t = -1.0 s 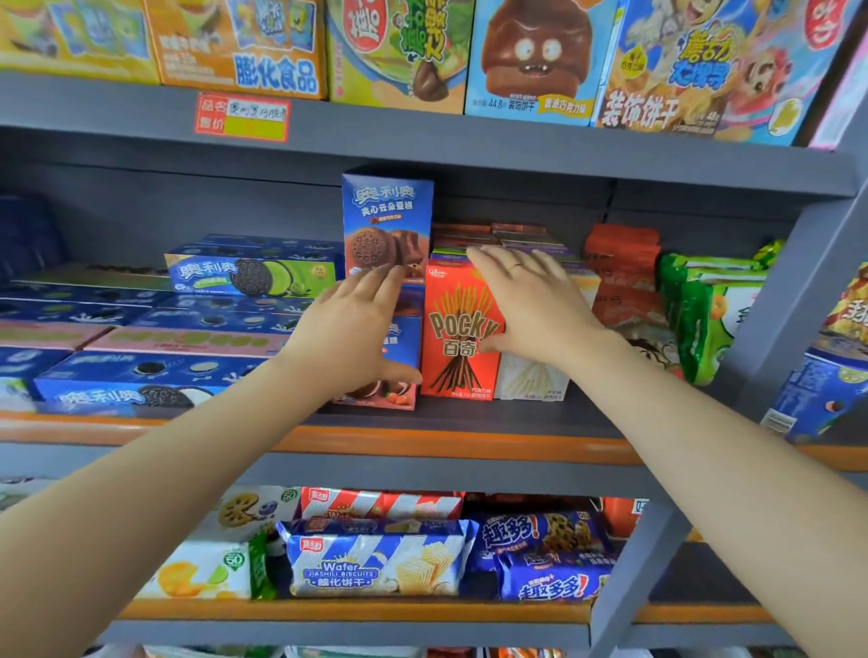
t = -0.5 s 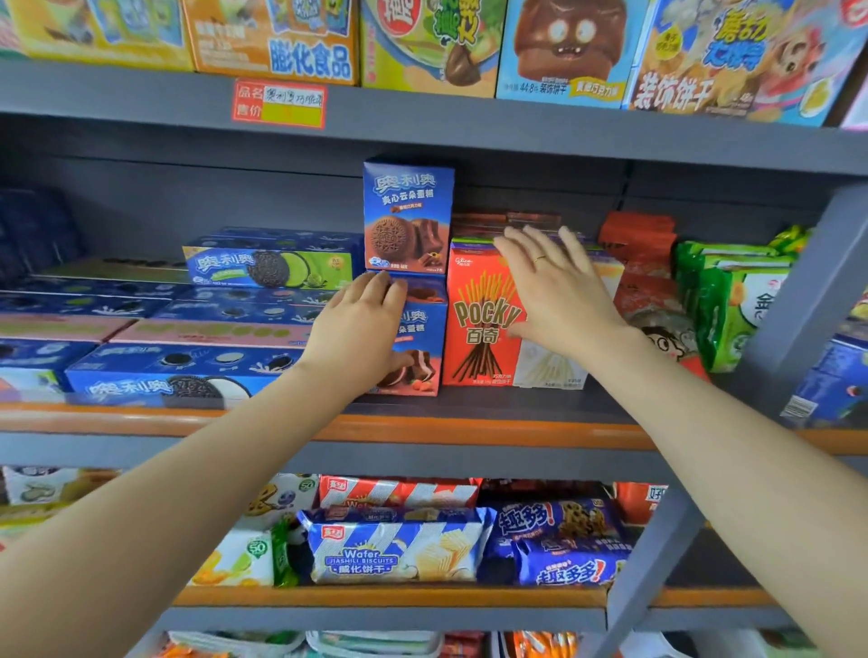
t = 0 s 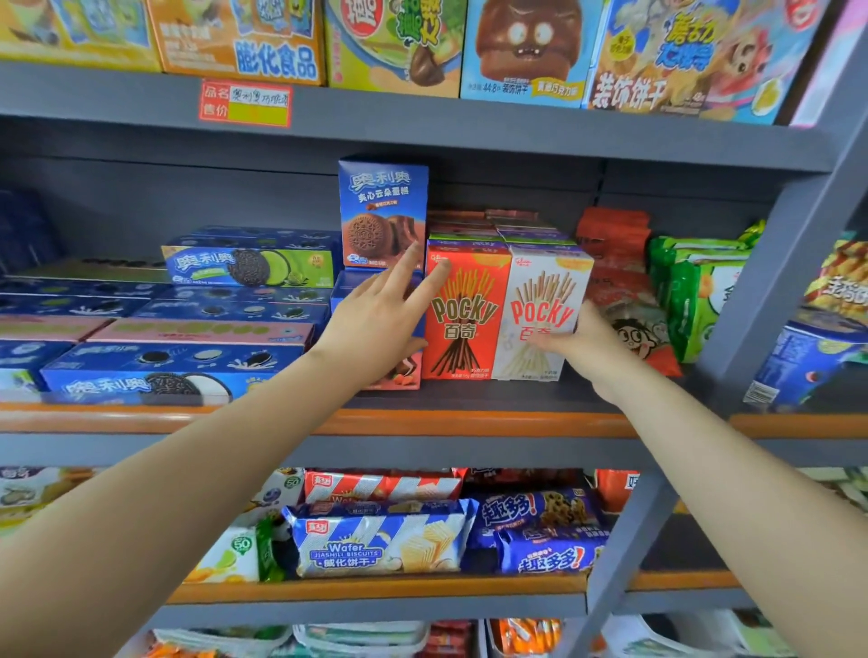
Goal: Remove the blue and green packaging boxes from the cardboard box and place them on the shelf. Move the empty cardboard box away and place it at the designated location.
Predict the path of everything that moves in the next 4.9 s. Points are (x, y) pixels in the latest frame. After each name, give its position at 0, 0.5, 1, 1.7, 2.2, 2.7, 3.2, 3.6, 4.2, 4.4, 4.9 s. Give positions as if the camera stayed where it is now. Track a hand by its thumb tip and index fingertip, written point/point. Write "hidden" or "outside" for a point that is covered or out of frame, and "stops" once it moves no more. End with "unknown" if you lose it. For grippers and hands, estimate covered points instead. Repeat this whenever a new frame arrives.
left hand: (424, 341)/(442, 256) (412, 355)/(425, 283) (436, 548)/(449, 525) outside outside outside unknown
right hand: (525, 338)/(535, 306) (524, 329)/(561, 299) (530, 496)/(526, 464) outside outside outside outside outside outside outside outside

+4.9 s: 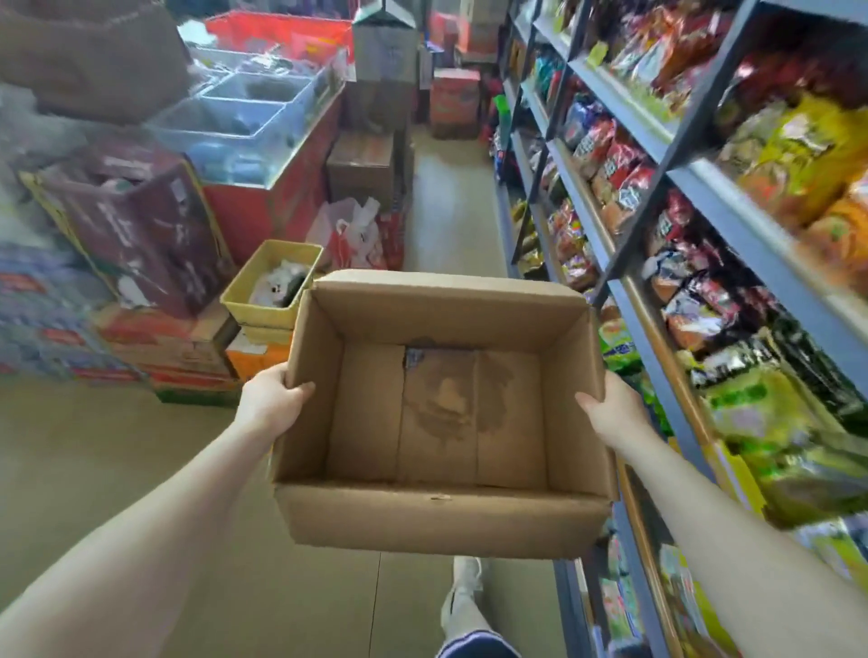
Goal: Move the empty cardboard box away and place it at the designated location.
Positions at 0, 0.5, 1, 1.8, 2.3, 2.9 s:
open brown cardboard box: (442, 411) (454, 224) (428, 144) (396, 119) (372, 113) (372, 108)
left hand: (312, 382)/(313, 375) (378, 211)/(373, 215) (372, 126)/(368, 128) (360, 119)/(353, 131) (370, 126)/(367, 133) (351, 107)/(335, 113)
right hand: (574, 390)/(594, 374) (533, 197)/(542, 192) (483, 125)/(491, 125) (424, 88)/(423, 85) (397, 101)/(400, 109) (399, 82)/(403, 89)

